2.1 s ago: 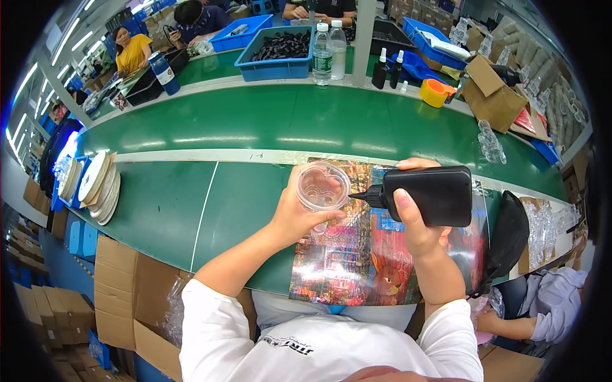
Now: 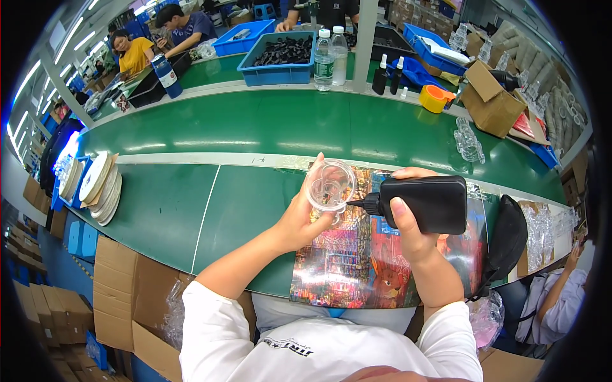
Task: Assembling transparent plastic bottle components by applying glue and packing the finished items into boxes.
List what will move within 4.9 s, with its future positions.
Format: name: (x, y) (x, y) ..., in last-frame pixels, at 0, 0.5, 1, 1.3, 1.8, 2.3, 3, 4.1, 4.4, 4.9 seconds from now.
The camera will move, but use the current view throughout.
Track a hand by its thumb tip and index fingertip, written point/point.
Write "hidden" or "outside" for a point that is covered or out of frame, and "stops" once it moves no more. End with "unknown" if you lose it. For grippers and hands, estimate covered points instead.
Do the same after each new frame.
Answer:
black glue bottle: (421, 204) (418, 209) (416, 214) (414, 217) (408, 220) (406, 223) (406, 224) (393, 153) (393, 196) (400, 200)
clear flared plastic neck: (331, 187) (331, 186) (331, 190) (333, 192) (340, 197) (343, 200) (341, 199) (312, 166) (306, 154) (372, 177)
left hand: (332, 213)/(324, 159) (339, 213)/(328, 165) (341, 219)/(327, 161) (347, 225)/(330, 161) (347, 228)/(336, 166) (344, 229)/(341, 171) (341, 226)/(337, 169) (329, 191)/(309, 151) (321, 174)/(301, 145) (376, 191)/(359, 145)

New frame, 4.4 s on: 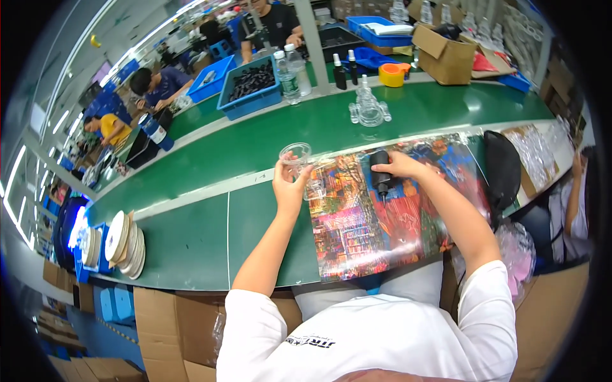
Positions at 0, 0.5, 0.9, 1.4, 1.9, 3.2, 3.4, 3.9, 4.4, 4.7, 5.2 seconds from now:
clear flared plastic neck: (295, 160) (353, 157) (411, 132) (409, 128) (400, 136) (372, 201) (372, 200) (373, 202) (372, 208) stops
clear plastic bottle body with side tubes: (368, 105) (368, 105) (368, 105) (349, 107) (319, 106) (371, 109) (369, 113) (372, 115) (374, 118) (376, 114) (300, 131)
left hand: (312, 172)/(289, 155) (358, 167)/(332, 137) (338, 113)/(318, 113) (350, 106)/(325, 94) (300, 93)/(293, 91) (264, 101)/(302, 68) (262, 102)/(298, 68) (267, 106)/(303, 74) (274, 105)/(312, 79) (282, 97)/(317, 79) (301, 106)/(329, 84)
right hand: (377, 166)/(387, 166) (346, 192)/(344, 153) (397, 143)/(412, 129) (394, 142)/(409, 125) (387, 151)/(397, 130) (361, 201)/(353, 199) (361, 200)/(354, 200) (364, 204)/(355, 204) (365, 209)/(352, 208) (366, 205)/(352, 205) (379, 208)/(362, 201)

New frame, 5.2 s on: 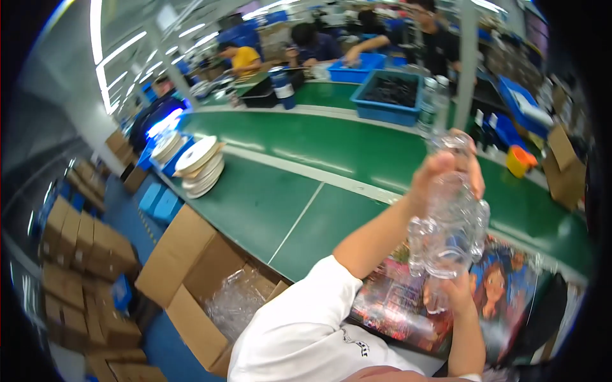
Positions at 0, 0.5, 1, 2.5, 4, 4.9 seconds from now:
clear flared plastic neck: (440, 286) (428, 201) (372, 150) (345, 141) stops
clear plastic bottle body with side tubes: (448, 215) (461, 168) (413, 160) (388, 154) stops
left hand: (442, 157)/(473, 148) (487, 187)/(478, 138) (436, 184)/(441, 162) (325, 350)/(371, 335) (400, 381)/(494, 328) (385, 376)/(469, 339)
right hand: (442, 284)/(432, 267) (474, 254)/(487, 241) (459, 252)/(470, 242) (464, 251)/(470, 242) (456, 252)/(463, 243) (452, 253)/(459, 244)

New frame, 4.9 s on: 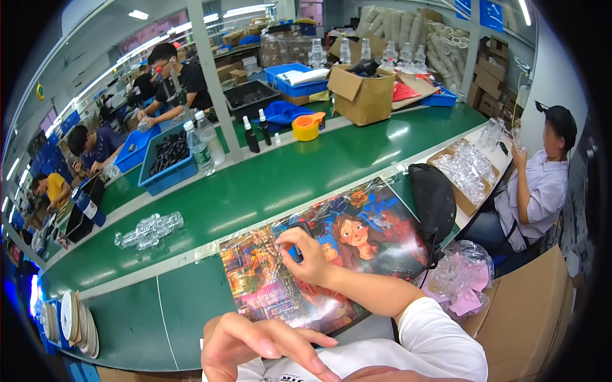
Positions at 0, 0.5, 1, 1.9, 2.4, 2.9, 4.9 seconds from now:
left hand: outside/(276, 348) outside/(282, 341) outside/(278, 347) outside/(234, 353) outside/(239, 355) outside/(217, 362) outside/(202, 372)

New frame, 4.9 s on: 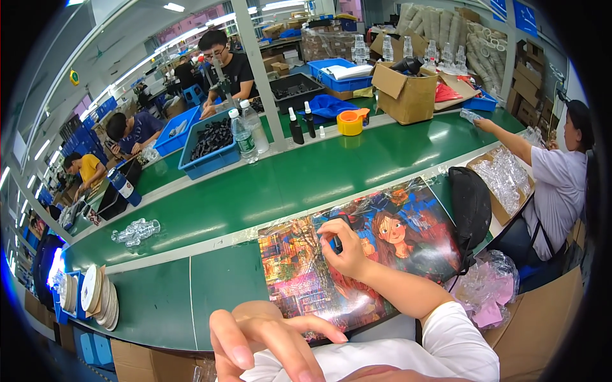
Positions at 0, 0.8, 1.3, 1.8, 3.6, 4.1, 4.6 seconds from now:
left hand: outside/(243, 350) outside/(196, 352) outside/(184, 372) outside outside outside outside

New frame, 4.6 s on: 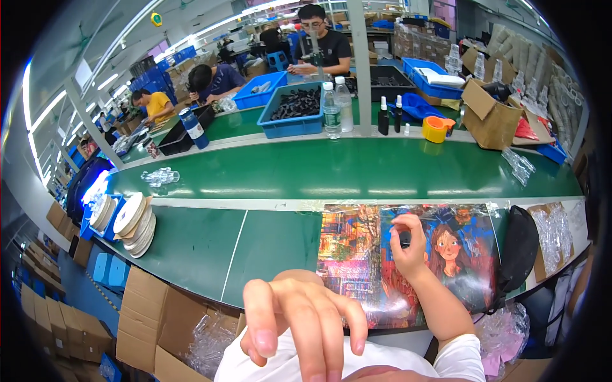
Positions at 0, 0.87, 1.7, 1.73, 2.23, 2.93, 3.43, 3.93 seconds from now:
black glue bottle: (404, 237) (402, 234) (437, 201) (437, 201) (445, 216) (414, 214) (405, 218) (406, 221)
bunch of clear plastic necks: hidden hidden hidden hidden hidden (221, 336) (191, 328) (148, 296)
left hand: (270, 359)/(261, 346) (235, 254)/(230, 236) (236, 331)/(218, 322) (238, 331)/(220, 319) (241, 342)/(239, 328) (222, 344)/(216, 328) (186, 332)/(181, 313) (136, 300)/(131, 276)
right hand: (395, 230)/(397, 220) (406, 224)/(419, 214) (443, 188)/(440, 187) (446, 186)/(442, 187) (454, 202)/(448, 205) (422, 197)/(417, 204) (416, 204)/(410, 207) (415, 207)/(409, 214)

